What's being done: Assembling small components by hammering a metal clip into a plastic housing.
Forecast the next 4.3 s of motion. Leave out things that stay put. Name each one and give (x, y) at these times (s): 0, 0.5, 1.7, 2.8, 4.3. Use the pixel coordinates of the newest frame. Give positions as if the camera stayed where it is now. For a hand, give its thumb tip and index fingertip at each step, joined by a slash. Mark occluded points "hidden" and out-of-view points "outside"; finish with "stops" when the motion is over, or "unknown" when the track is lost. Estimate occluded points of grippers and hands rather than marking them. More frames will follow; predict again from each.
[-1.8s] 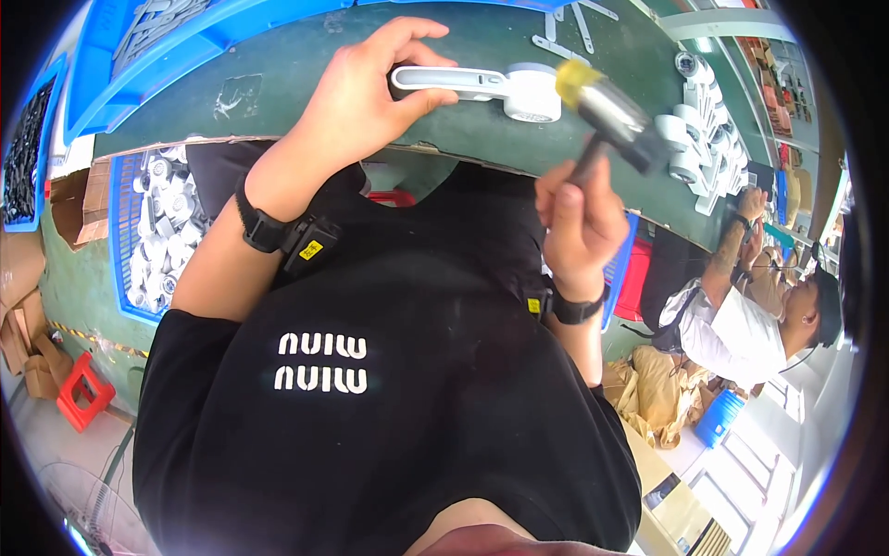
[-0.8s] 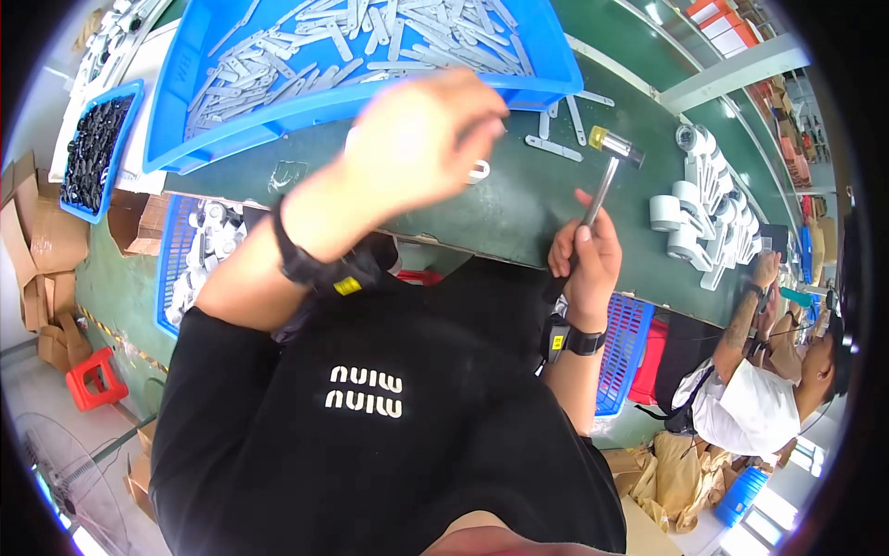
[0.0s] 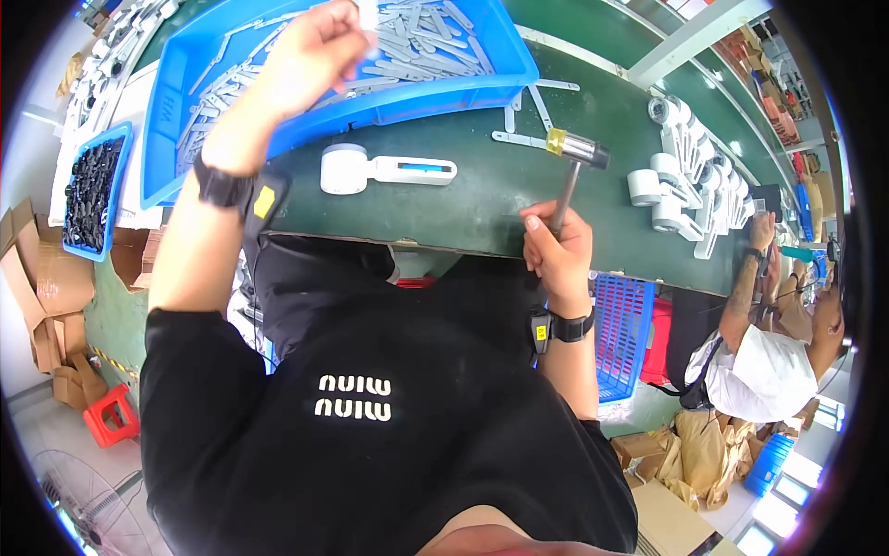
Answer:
mallet with yellow and black head: (571, 177) (503, 135) (469, 132) (558, 200) (478, 190)
white plastic housing: (381, 170) (381, 170) (450, 196) (415, 178) (408, 171)
flat gray clip strip: (368, 22) (438, 229) (428, 183) (444, 181) (438, 179)
left hand: (370, 40)/(365, 49) (429, 213)/(430, 202) (412, 198)/(399, 185) (427, 191)/(418, 187) (426, 190)/(416, 182)
right hand: (528, 217)/(519, 198) (459, 195)/(449, 192) (464, 178)/(467, 169) (530, 247)/(538, 198) (508, 237)/(514, 189)

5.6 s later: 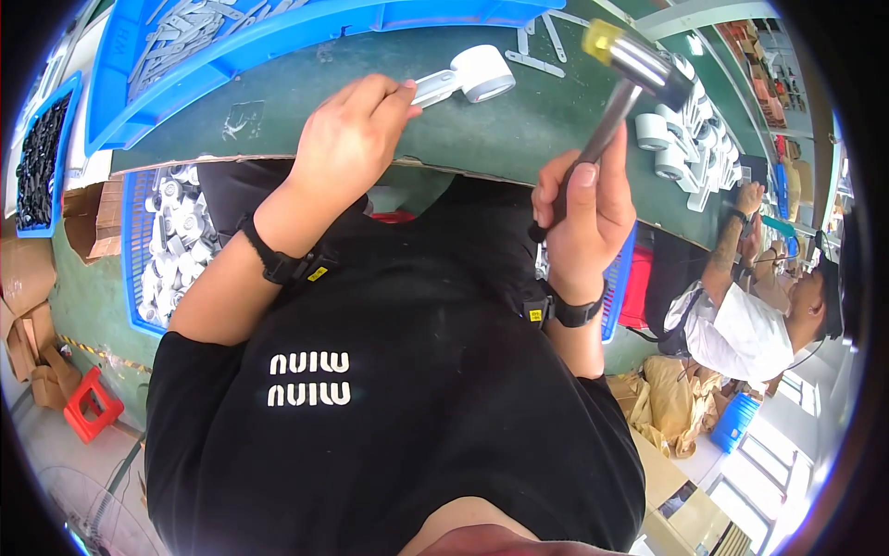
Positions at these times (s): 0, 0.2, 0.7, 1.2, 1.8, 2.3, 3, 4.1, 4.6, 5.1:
mallet with yellow and black head: (622, 100) (506, 95) (561, 80) (479, 107) (460, 108) (495, 108) (420, 131) (638, 112) (614, 89) (524, 69)
white plastic housing: (450, 82) (450, 82) (456, 83) (443, 92) (448, 91) (448, 91) (453, 92) (140, 252) hidden hidden
white plastic housing: (657, 133) (657, 133) (657, 133) (657, 133) (657, 133) (657, 133) (657, 133) (651, 130) (425, 67) (425, 67)
flat gray clip strip: (428, 88) (429, 87) (433, 87) (407, 102) (405, 107) (415, 103) (428, 99) hidden hidden hidden
left hand: (408, 112)/(414, 89) (409, 110)/(412, 90) (420, 110)/(415, 92) (411, 115)/(402, 88) (416, 117)/(396, 79) (419, 120)/(394, 68) (410, 123)/(385, 61) (129, 231)/(142, 226) (174, 235)/(180, 232) (186, 84)/(187, 98)
right hand: (566, 164)/(587, 109) (526, 158)/(530, 111) (519, 149)/(521, 101) (507, 173)/(500, 117) (496, 168)/(488, 115) (489, 174)/(493, 116) (465, 186)/(446, 134) (626, 146)/(653, 129) (572, 140)/(582, 104) (516, 130)/(522, 74)

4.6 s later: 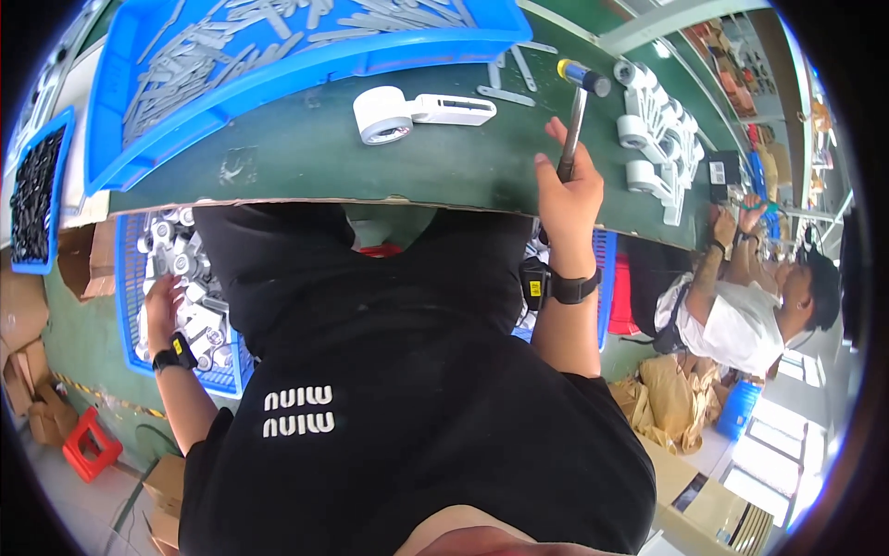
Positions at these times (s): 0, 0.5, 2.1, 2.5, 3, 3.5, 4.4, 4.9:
mallet with yellow and black head: (576, 108) (492, 100) (567, 117) (546, 71) (485, 62) (479, 66) (453, 92) (447, 88)
white plastic housing: (417, 111) (417, 111) (417, 111) (417, 111) (415, 128) (419, 127) (408, 141) (391, 131)
flat gray clip strip: hidden hidden (460, 38) (448, 101) (428, 114) (433, 118) (423, 132) (434, 135)
left hand: (167, 278)/(173, 275) (186, 132)/(185, 145) (447, 35)/(451, 28) (433, 119)/(431, 75) (415, 132)/(393, 42) (415, 128)/(405, 112) (406, 139)/(395, 123) (420, 148)/(420, 131)
right hand: (542, 162)/(548, 127) (489, 159)/(490, 105) (521, 161)/(513, 145) (488, 111)/(479, 111) (463, 109)/(462, 116) (460, 116)/(462, 123) (449, 135)/(457, 140) (448, 133)/(457, 140)

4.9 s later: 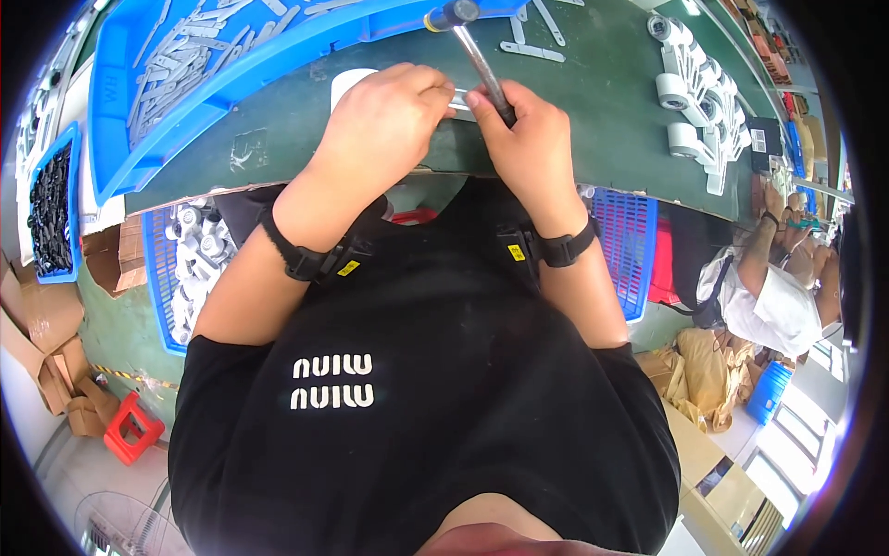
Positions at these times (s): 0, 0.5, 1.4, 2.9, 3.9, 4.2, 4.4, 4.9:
mallet with yellow and black head: (469, 47) (586, 134) (556, 122) (532, 93) (568, 99) (554, 132) (541, 115) (469, 89)
white plastic housing: (410, 97) (416, 100) (413, 97) (451, 99) (456, 100) (454, 102) stops
flat gray clip strip: (458, 99) (470, 102) (470, 136) (430, 96) (432, 96) (420, 101) (410, 102) (412, 99)
left hand: (445, 113)/(443, 95) (443, 111)/(442, 100) (430, 127)/(464, 107) (406, 112)/(413, 100) (411, 112)/(416, 99) (414, 116)/(416, 93) (415, 117)/(409, 89) (415, 117)/(404, 77)
right hand: (474, 97)/(486, 103) (567, 181)/(571, 137) (558, 172)/(561, 128) (538, 164)/(534, 118) (538, 159)/(538, 115) (536, 175)/(534, 129) (546, 179)/(544, 131) (495, 162)/(484, 112)

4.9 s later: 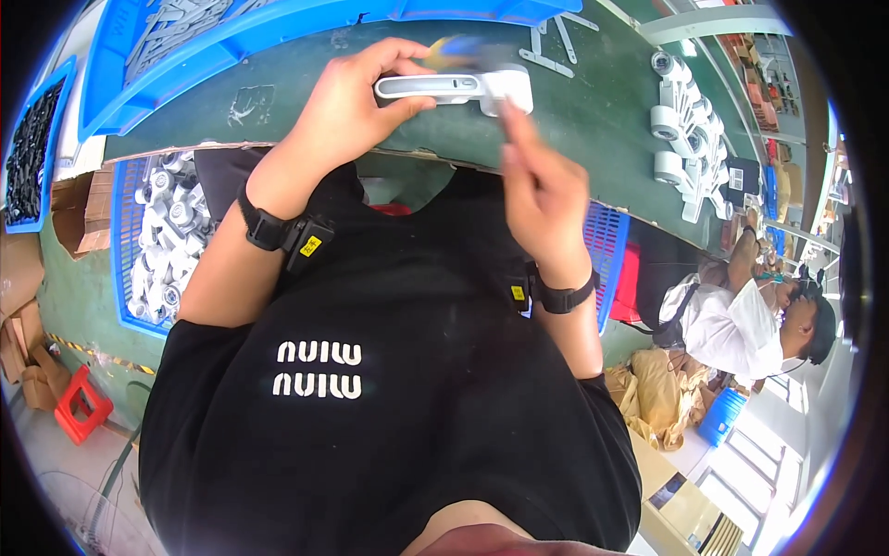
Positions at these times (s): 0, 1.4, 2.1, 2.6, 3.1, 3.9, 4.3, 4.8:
mallet with yellow and black head: (489, 83) (559, 110) (590, 97) (549, 32) (515, 30) (493, 40) (507, 59) (570, 124)
white plastic housing: hidden (421, 89) (421, 89) (440, 94) (428, 96) (419, 84) stops
flat gray clip strip: hidden hidden (499, 18) (461, 83) (460, 88) (471, 87) (480, 87) (479, 87)
left hand: (426, 103)/(423, 62) outside (493, 22)/outside (446, 94)/(439, 57) (442, 102)/(432, 85) (449, 98)/(457, 75) stops
right hand: (500, 156)/(500, 107) (553, 149)/(554, 110) (535, 129)/(526, 113) (508, 77)/(506, 83) (493, 82)/(492, 90) (488, 83)/(492, 87) (506, 111)/(511, 81) (548, 179)/(561, 137)

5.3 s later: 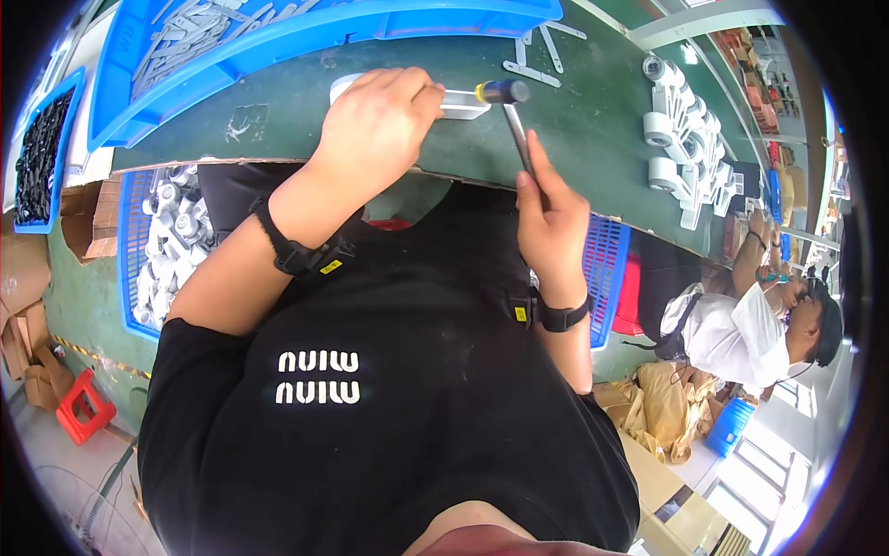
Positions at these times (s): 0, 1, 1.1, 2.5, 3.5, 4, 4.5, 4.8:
mallet with yellow and black head: (513, 121) (501, 105) (492, 106) (485, 129) (477, 101) (460, 106) (553, 109) (676, 150)
white plastic housing: (408, 100) (447, 98) (448, 96) (437, 101) (444, 100) (444, 101) (439, 95) (440, 95)
flat gray clip strip: (458, 99) (427, 97) (428, 97) (402, 109) stops
left hand: (431, 113)/(435, 95) (413, 120)/(413, 102) (413, 121)/(413, 102) (416, 120)/(395, 76) (415, 119)/(396, 70) (418, 122)/(391, 63) (410, 120)/(403, 96) (407, 119)/(402, 96)
right hand: (523, 177)/(531, 134) (522, 169)/(539, 121) (512, 169)/(523, 121) (502, 186)/(495, 139) (491, 170)/(491, 118) (493, 170)/(504, 122) (523, 167)/(551, 122) (647, 168)/(670, 158)

